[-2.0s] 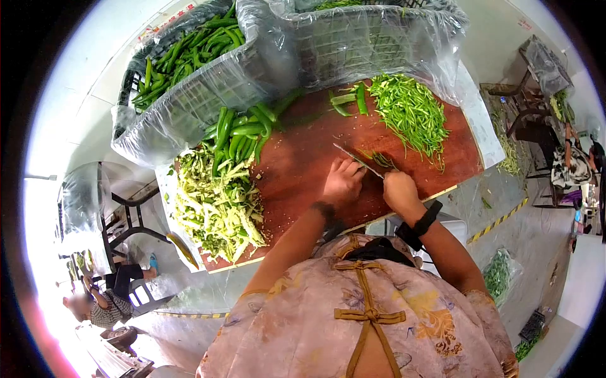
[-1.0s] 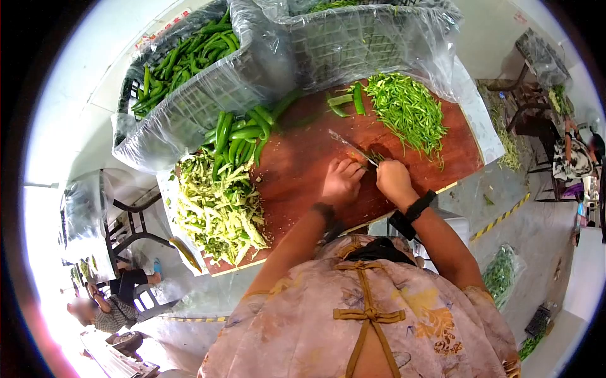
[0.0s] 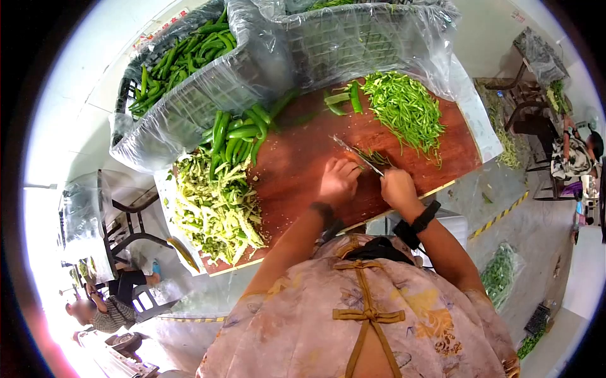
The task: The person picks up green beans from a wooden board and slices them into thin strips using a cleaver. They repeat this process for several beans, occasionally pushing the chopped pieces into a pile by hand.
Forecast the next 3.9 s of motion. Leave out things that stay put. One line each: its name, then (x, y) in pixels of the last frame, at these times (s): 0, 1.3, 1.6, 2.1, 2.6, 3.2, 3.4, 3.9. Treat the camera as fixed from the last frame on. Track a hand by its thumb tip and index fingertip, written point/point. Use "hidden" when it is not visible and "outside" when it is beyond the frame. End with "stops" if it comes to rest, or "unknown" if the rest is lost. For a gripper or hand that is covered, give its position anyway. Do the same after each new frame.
metal cleaver: (359, 156) (352, 161) (352, 151) (356, 162) (367, 169) (382, 138) (395, 113) (395, 159)
bunch of thin green strips: (377, 157) (377, 157) (377, 157) (377, 157) (372, 159) (388, 131) (402, 108) hidden
left hand: (355, 177)/(360, 169) (353, 178)/(357, 171) (354, 176)/(359, 169) (354, 177)/(359, 170) (342, 171)/(345, 167) (327, 165)/(330, 161) (325, 166)/(329, 161) (347, 127)/(341, 114)
right hand: (382, 177)/(387, 179) (380, 181)/(380, 182) (375, 171)/(381, 175) (382, 182)/(385, 184) (394, 188)/(392, 183) (409, 156)/(408, 153) (420, 134)/(420, 136) (411, 180)/(415, 184)

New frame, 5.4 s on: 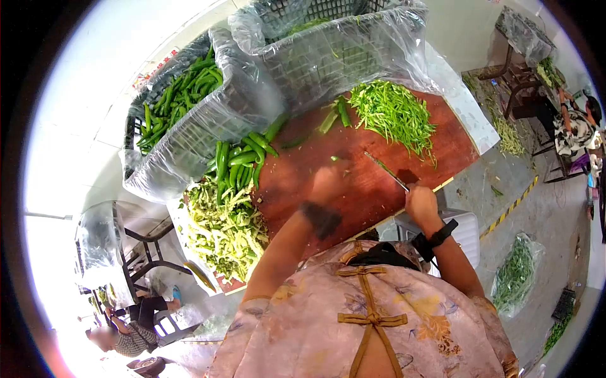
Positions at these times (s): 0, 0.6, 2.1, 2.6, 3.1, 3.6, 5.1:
metal cleaver: (387, 171) (388, 170) (351, 165) (362, 177) (352, 159) (361, 177) (361, 163)
green pepper piece: (335, 160) (357, 178) (360, 175) (358, 178) (358, 174) (358, 178) hidden
left hand: (346, 170)/(348, 169) (354, 181)/(353, 176) (357, 188)/(362, 175) (356, 189)/(360, 178) (356, 188)/(360, 176) stops
right hand: (407, 190)/(410, 190) (407, 190)/(411, 190) (380, 181)/(381, 182) (390, 195)/(390, 193) (380, 177)/(381, 178) (390, 192)/(389, 193) (384, 183)/(389, 185)

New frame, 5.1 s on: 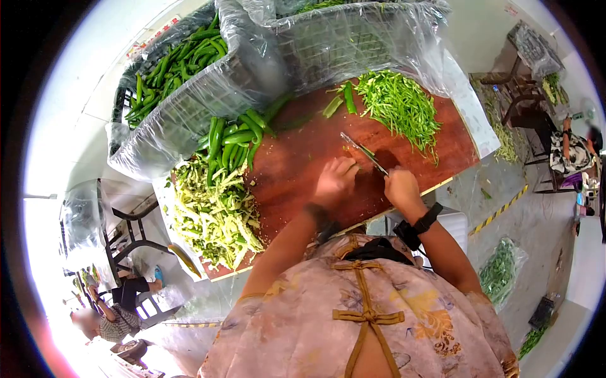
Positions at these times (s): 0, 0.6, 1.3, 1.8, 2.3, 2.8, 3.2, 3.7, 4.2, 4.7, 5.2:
metal cleaver: (365, 153) (366, 163) (365, 168) (358, 148) (361, 165) (362, 159) (358, 163) (361, 160) (350, 157) (366, 156) (358, 167)
right hand: (386, 176)/(391, 178) (388, 185)/(391, 186) (391, 189)/(392, 191) (385, 170)/(386, 172) (388, 186)/(388, 188) (387, 178)/(390, 181) (384, 181)/(386, 184) (384, 180)/(389, 181) (379, 178)/(380, 180) (389, 176)/(393, 179) (386, 184)/(388, 186)

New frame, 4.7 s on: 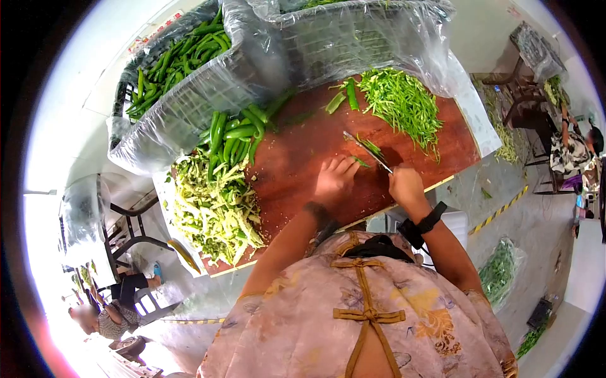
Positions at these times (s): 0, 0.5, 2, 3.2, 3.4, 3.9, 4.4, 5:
metal cleaver: (368, 152) (360, 163) (356, 154) (356, 162) (346, 155) (357, 162) (342, 141) (355, 163)
right hand: (390, 173)/(395, 176) (388, 180)/(390, 183) (381, 172)/(386, 174) (386, 181)/(386, 182) (377, 174)/(379, 176) (388, 181)/(389, 182) (366, 161)/(373, 165) (388, 181)/(388, 182)

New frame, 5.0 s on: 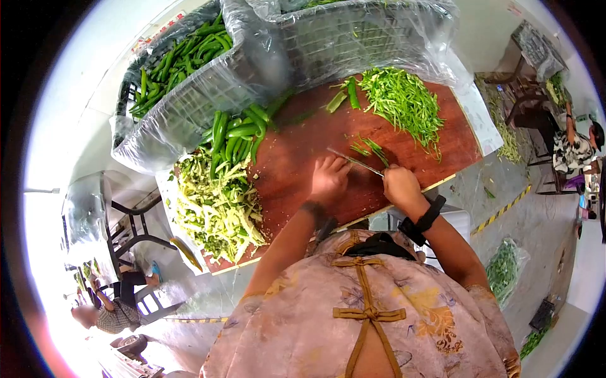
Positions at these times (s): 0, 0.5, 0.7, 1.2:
metal cleaver: (356, 162) (349, 147) (360, 154) (357, 143)
green pepper piece: (353, 163) (361, 152) (361, 152) (369, 146)
right hand: (389, 179)/(389, 180) (379, 166)/(381, 168) (389, 175)/(389, 176) (384, 167)/(386, 169)

